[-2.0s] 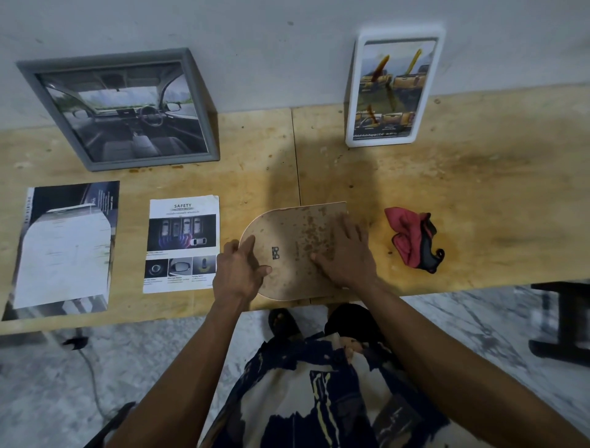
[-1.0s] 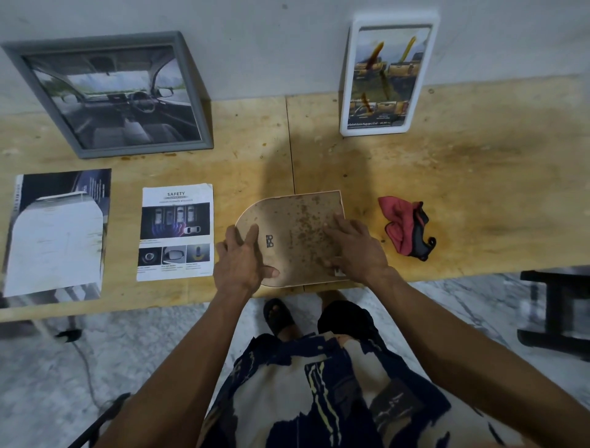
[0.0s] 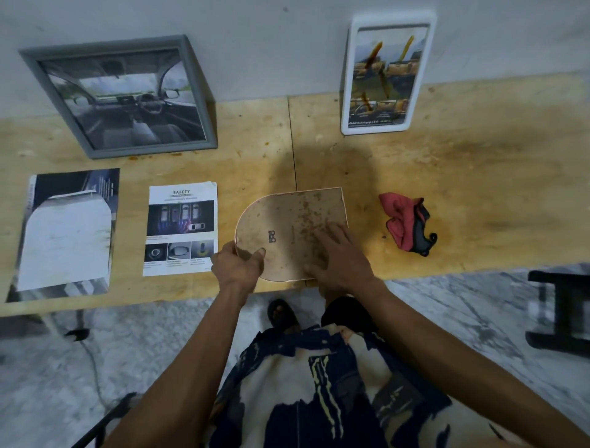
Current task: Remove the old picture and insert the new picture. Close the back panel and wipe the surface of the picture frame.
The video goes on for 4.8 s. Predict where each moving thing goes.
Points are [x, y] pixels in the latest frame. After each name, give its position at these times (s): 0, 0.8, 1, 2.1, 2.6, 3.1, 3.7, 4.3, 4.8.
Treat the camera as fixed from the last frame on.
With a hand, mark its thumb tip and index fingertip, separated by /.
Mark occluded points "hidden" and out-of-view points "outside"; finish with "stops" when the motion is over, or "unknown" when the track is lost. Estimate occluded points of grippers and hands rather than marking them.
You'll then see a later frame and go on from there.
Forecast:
pink arched picture frame: [292, 235] [275, 196] [282, 182] [298, 206] stops
red and black cloth: [407, 223] [407, 223] [407, 223] [407, 223] [407, 223] [403, 210] [349, 176] [310, 179] [301, 175]
left hand: [268, 248]/[245, 249] [226, 176]/[232, 182] [222, 181]/[223, 186] [269, 226]/[262, 215] [269, 228]/[257, 211] [270, 227]/[256, 210] [262, 201]/[254, 197] [259, 206]/[252, 186] [260, 205]/[253, 186]
right hand: [309, 264]/[318, 227] [311, 227]/[307, 209] [331, 191]/[328, 180] [336, 212]/[338, 212] [340, 212]/[339, 203] [381, 231]/[393, 205] [347, 164]/[355, 158] [306, 192]/[316, 173] [294, 187]/[301, 170]

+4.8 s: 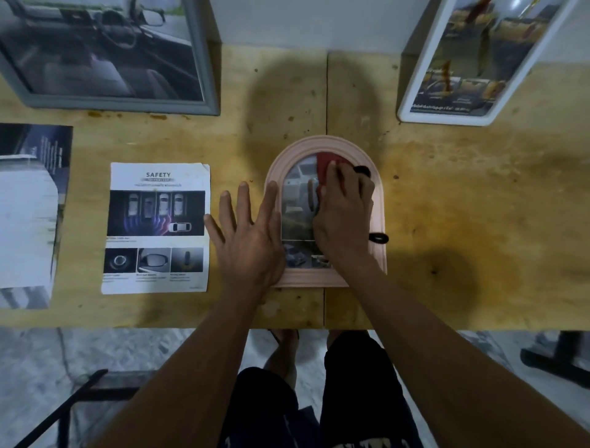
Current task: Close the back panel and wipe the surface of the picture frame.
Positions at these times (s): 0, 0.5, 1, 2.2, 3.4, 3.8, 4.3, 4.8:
red and black cloth: [334, 172] [299, 187] [296, 239] [314, 255] [346, 224] [339, 200] [297, 204] [300, 227]
right hand: [325, 192]/[337, 166] [299, 202]/[296, 187] [300, 251]/[293, 246] [324, 253]/[319, 252] [361, 201]/[364, 205] [354, 191]/[356, 177] [299, 213]/[303, 200] [305, 235]/[297, 221]

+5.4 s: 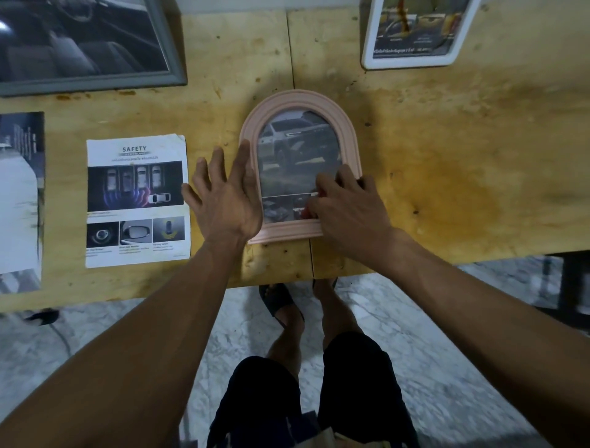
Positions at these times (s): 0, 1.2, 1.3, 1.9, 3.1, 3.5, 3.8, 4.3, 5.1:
pink arched picture frame: [300, 166] [303, 169] [303, 169] [301, 168] [291, 172] [271, 125] [269, 64] outside outside
red and black cloth: [310, 209] [418, 167] [419, 166] [425, 196] stops
left hand: [249, 167]/[244, 144] [249, 168]/[244, 144] [250, 169]/[244, 144] [247, 170]/[235, 172] [242, 179]/[228, 178] [201, 156]/[176, 139] [198, 110]/[174, 87] [211, 13]/outside outside
right hand: [317, 210]/[324, 212] [396, 203]/[417, 165] [393, 190]/[415, 163] [352, 175]/[359, 167] [353, 172]/[359, 165] [361, 135]/[371, 121] [351, 95]/[379, 43] outside outside

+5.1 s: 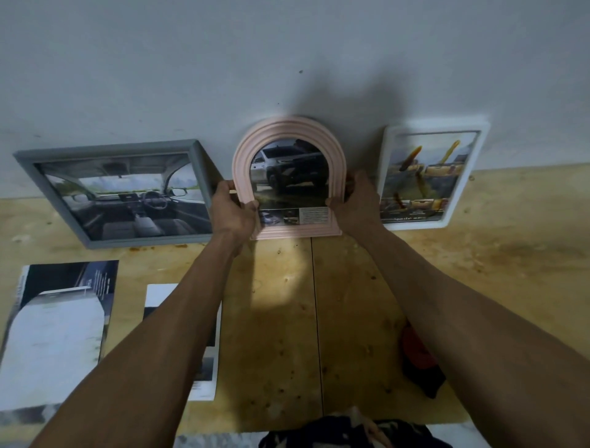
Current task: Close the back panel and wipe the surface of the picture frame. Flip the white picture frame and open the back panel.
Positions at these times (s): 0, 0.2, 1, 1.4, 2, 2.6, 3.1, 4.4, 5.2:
white rectangular picture frame: [429, 176] [429, 176] [429, 176] [429, 176] [423, 177] [433, 200] [383, 293] [313, 378] [310, 371]
double cab car picture: [429, 176] [429, 176] [429, 176] [429, 176] [423, 177] [432, 200] [383, 293] hidden hidden
left hand: [255, 201]/[242, 189] [255, 201]/[241, 189] [300, 295]/[292, 277] [367, 239]/[365, 235] [380, 176]/[381, 188] [396, 201]/[390, 206] [332, 302]/[332, 300] [253, 400]/[256, 385] [276, 377]/[252, 349]
right hand: [331, 198]/[345, 181] [329, 198]/[344, 180] [405, 288]/[408, 275] [478, 243]/[476, 232] [479, 176]/[465, 174] [491, 193]/[478, 194] [450, 285]/[432, 278] [350, 423]/[372, 375] [331, 416]/[356, 357]

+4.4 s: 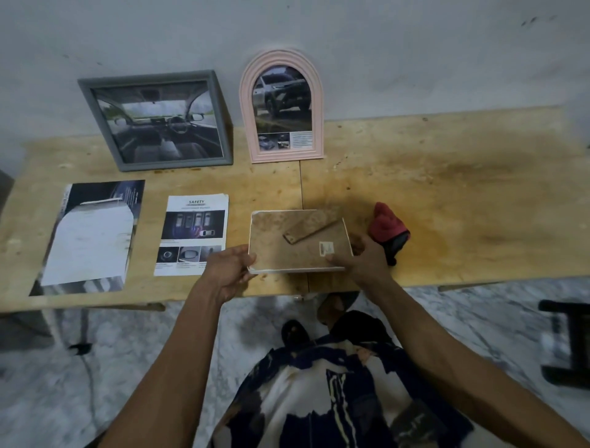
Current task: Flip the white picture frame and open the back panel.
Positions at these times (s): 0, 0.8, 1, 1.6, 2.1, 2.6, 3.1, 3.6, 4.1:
brown back panel with stand: [300, 241] [297, 242] [298, 241] [300, 239] [300, 239] [297, 239] [296, 239] [287, 241] [278, 238]
left hand: [253, 260]/[256, 254] [272, 248]/[253, 232] [273, 238]/[258, 225] [263, 212]/[255, 218] [265, 211]/[257, 219] [275, 246]/[260, 259] [275, 250]/[255, 256] [265, 252]/[246, 257] [247, 249]/[237, 237]
right hand: [326, 259]/[344, 237] [313, 269]/[333, 231] [319, 271]/[333, 238] [313, 272]/[334, 235] [315, 273]/[334, 236] [317, 271]/[335, 233] [317, 272]/[333, 234] [327, 268]/[339, 232] [326, 270]/[339, 235]

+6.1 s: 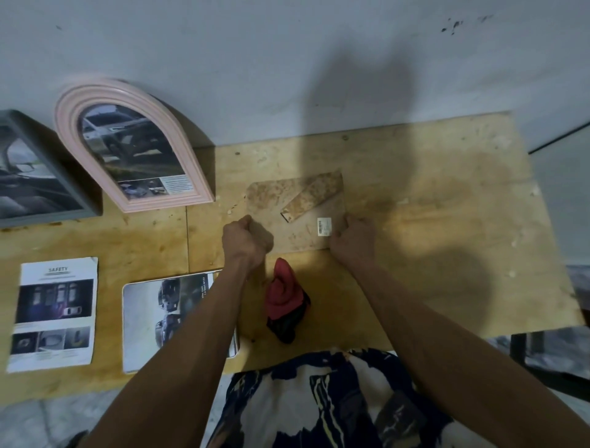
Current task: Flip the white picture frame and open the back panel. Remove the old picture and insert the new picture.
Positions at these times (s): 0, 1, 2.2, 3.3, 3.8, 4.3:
white rectangular picture frame: [178, 321] [173, 326] [178, 320] [202, 313] stops
brown back panel with stand: [296, 214] [312, 203] stops
double cab car picture: [171, 316] [154, 337] [139, 346] outside outside outside
left hand: [248, 230]/[257, 230] [142, 310]/[128, 292] [124, 327]/[102, 310] outside outside outside
right hand: [335, 233]/[346, 219] [210, 311]/[214, 281] [202, 341]/[214, 299] [82, 325]/[83, 318] outside outside

